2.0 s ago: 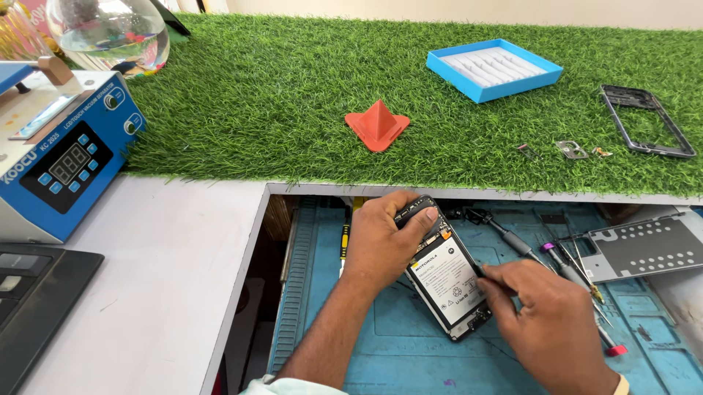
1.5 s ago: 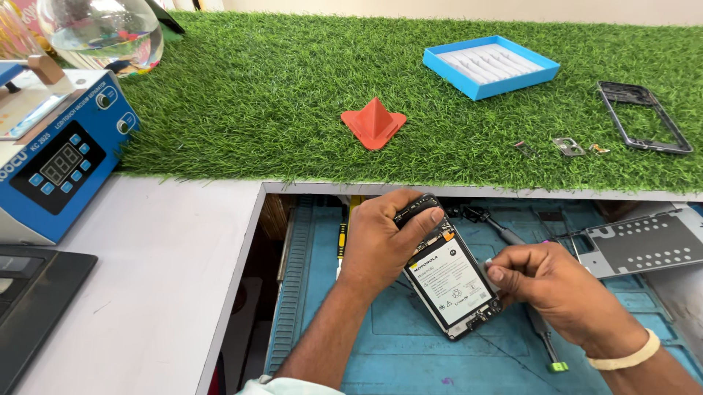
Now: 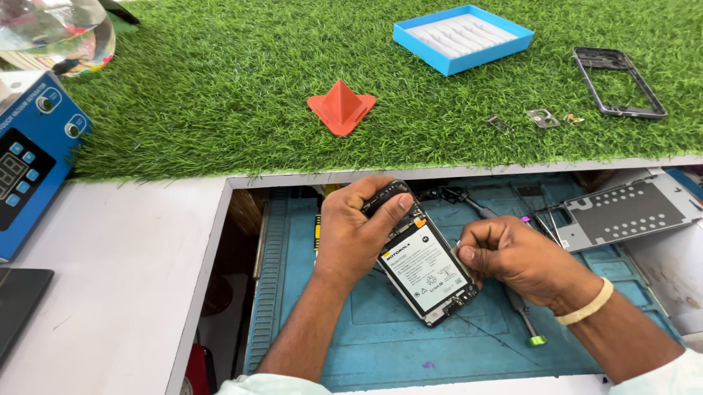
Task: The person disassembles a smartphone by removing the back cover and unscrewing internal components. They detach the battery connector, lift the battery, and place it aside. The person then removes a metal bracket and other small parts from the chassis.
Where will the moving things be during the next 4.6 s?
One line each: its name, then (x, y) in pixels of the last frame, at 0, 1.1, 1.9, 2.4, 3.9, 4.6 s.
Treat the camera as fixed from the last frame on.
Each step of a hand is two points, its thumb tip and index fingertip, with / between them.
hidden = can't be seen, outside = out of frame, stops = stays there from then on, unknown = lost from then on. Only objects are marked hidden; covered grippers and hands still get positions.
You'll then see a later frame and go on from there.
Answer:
opened smartphone with white battery: (420, 256) (418, 259) (427, 260) (429, 267) (421, 261) (420, 263)
thin metal pry blade: (458, 250) (435, 228) (447, 225) (452, 236) (459, 227) (457, 252)
left hand: (409, 198)/(404, 192) (406, 202)/(411, 184) (411, 203)/(419, 186) (416, 209)/(423, 191) (400, 204)/(405, 188) (402, 205)/(409, 187)
right hand: (456, 256)/(465, 271) (436, 239)/(443, 230) (448, 231)/(445, 242) (452, 228)/(460, 242) (455, 235)/(467, 239) (462, 262)/(466, 245)

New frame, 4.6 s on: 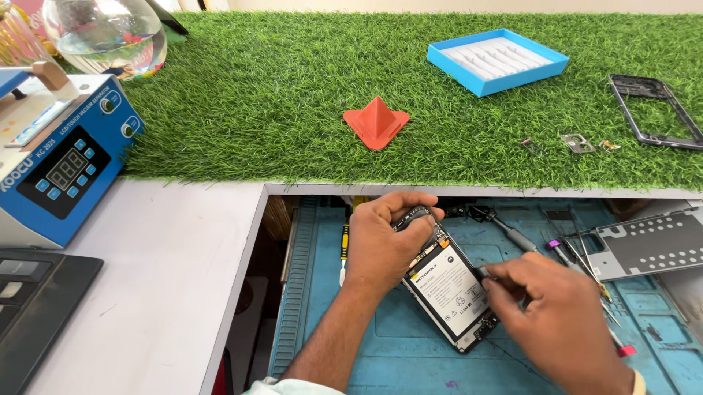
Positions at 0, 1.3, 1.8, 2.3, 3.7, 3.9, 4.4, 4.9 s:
opened smartphone with white battery: (443, 280) (448, 289) (441, 285) (477, 284) (439, 260) stops
thin metal pry blade: (480, 272) (486, 279) (476, 271) (480, 168) (471, 239) stops
left hand: (427, 220)/(435, 204) (438, 226)/(450, 214) (425, 226)/(431, 218) (460, 267)/(449, 208) (414, 202)/(417, 223) (417, 198)/(419, 221) (420, 198)/(424, 217) (421, 198)/(424, 217)
right hand: (485, 283)/(490, 266) (490, 279)/(494, 289) (483, 283)/(490, 282) (481, 173)/(475, 174) (487, 251)/(481, 234) (485, 254)/(480, 235) stops

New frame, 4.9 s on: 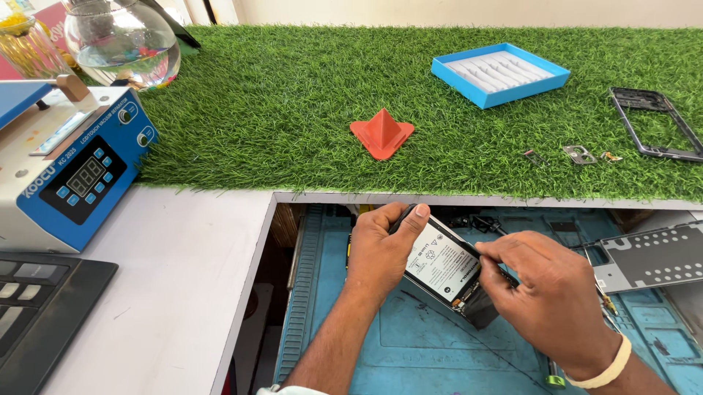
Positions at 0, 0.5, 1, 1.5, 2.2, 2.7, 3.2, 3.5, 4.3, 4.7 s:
opened smartphone with white battery: (446, 266) (444, 268) (455, 268) (461, 273) (452, 270) (459, 273) (459, 275) (464, 281) stops
thin metal pry blade: (476, 250) (466, 250) (475, 246) (497, 239) (476, 253) (482, 250) (483, 255) (488, 253) (485, 260) (505, 244)
left hand: (425, 207)/(429, 226) (425, 206)/(419, 230) (433, 210)/(420, 232) (441, 210)/(420, 241) (433, 208)/(425, 232) (443, 213)/(420, 242) (441, 215)/(423, 244) (448, 223)/(431, 241) (447, 218)/(428, 244) (448, 217)/(432, 240)
right hand: (484, 262)/(483, 246) (472, 262)/(475, 248) (476, 255)/(468, 253) (503, 245)/(501, 241) (476, 264)/(481, 251) (486, 258)/(478, 256) (487, 265)/(480, 262) (488, 267)/(486, 264) (488, 270)/(506, 266) (522, 255)/(516, 236)

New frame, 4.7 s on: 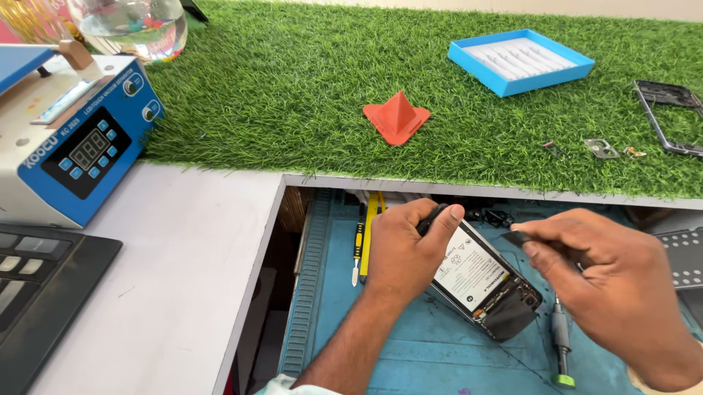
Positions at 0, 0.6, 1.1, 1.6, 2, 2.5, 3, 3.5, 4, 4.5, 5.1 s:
thin metal pry blade: (516, 238) (490, 239) (483, 238) (481, 233) (483, 238) (481, 244) (479, 242) (525, 232) (499, 227) (465, 228) (464, 226)
left hand: (459, 208)/(440, 231) (454, 204)/(444, 229) (453, 204)/(442, 226) (454, 203)/(442, 227) (458, 211)/(441, 228) (454, 219)/(447, 227) (451, 218)/(444, 228) (440, 207)/(425, 231) (442, 206)/(428, 231) (433, 207)/(434, 227) (434, 207)/(435, 227)
right hand: (534, 249)/(528, 230) (503, 253)/(499, 230) (487, 251)/(488, 235) (485, 245)/(476, 235) (487, 245)/(486, 253) (487, 245)/(490, 253) (480, 241)/(486, 250) (531, 220)/(520, 208) (499, 239)/(495, 225) (482, 240)/(483, 226) (478, 240)/(480, 227)

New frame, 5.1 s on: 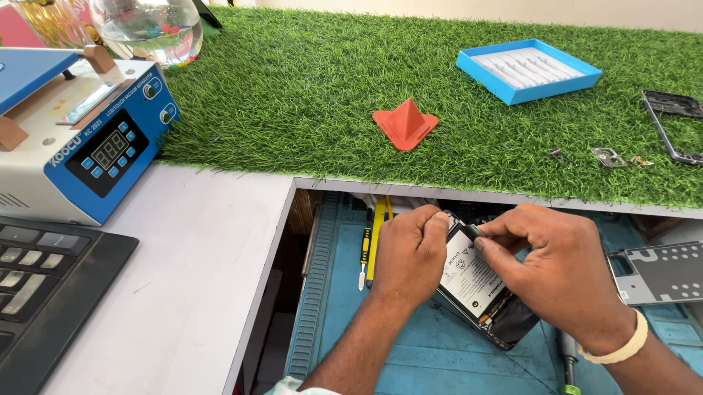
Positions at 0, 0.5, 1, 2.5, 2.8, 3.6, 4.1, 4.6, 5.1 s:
opened smartphone with white battery: (478, 280) (477, 281) (480, 280) (483, 299) (475, 291) (481, 255) (496, 280) (476, 279) (456, 263)
thin metal pry blade: (470, 232) (466, 229) (468, 228) (472, 236) (461, 231) (513, 270) (514, 238) (498, 243) (500, 251)
left hand: (441, 213)/(442, 233) (440, 213)/(439, 231) (451, 207)/(439, 236) (455, 219)/(448, 240) (446, 214)/(435, 239) (464, 235)/(456, 212) (479, 276)/(493, 244) (453, 271)/(456, 213) (435, 226)/(419, 205)
right hand: (485, 245)/(486, 233) (471, 243)/(475, 230) (473, 239)/(471, 235) (479, 233)/(484, 243) (469, 236)/(477, 240) (528, 253)/(531, 276) (539, 244)/(521, 235) (511, 236)/(503, 251) (518, 245)/(510, 257)

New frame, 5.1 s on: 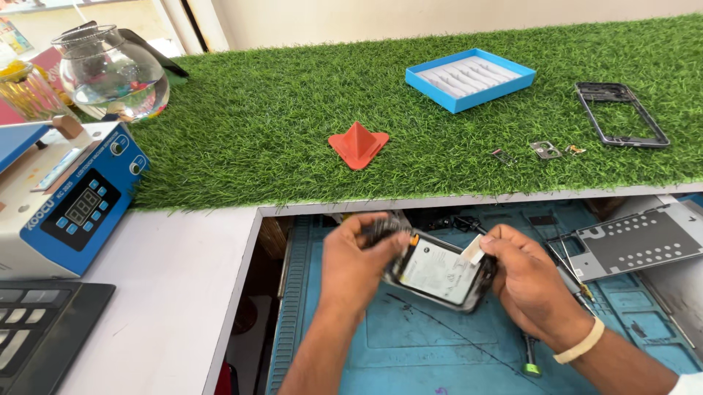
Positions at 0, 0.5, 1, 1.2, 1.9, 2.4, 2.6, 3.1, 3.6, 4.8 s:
opened smartphone with white battery: (431, 267) (424, 274) (433, 280) (436, 281) (434, 285) (437, 284) (442, 284) (444, 291) (439, 288) (439, 288)
thin metal pry blade: (475, 249) (469, 263) (475, 257) (477, 267) (464, 278) (472, 279) (482, 280) (486, 290) (482, 287) (456, 258)
left hand: (406, 234)/(391, 215) (418, 216)/(411, 218) (416, 219)/(411, 220) (418, 219)/(411, 219) (418, 221)/(409, 224) (424, 225)/(418, 225) (432, 226)/(424, 221) (438, 232)/(432, 228) (428, 229)/(421, 228) (426, 223)/(418, 221)
right hand: (489, 241)/(484, 253) (476, 261)/(474, 253) (484, 264)/(472, 255) (483, 275)/(479, 267) (472, 293)/(475, 278) (477, 286)/(467, 288) (484, 284)/(479, 291) (492, 291)/(491, 298) (477, 284)/(478, 292) (464, 270)/(463, 256)

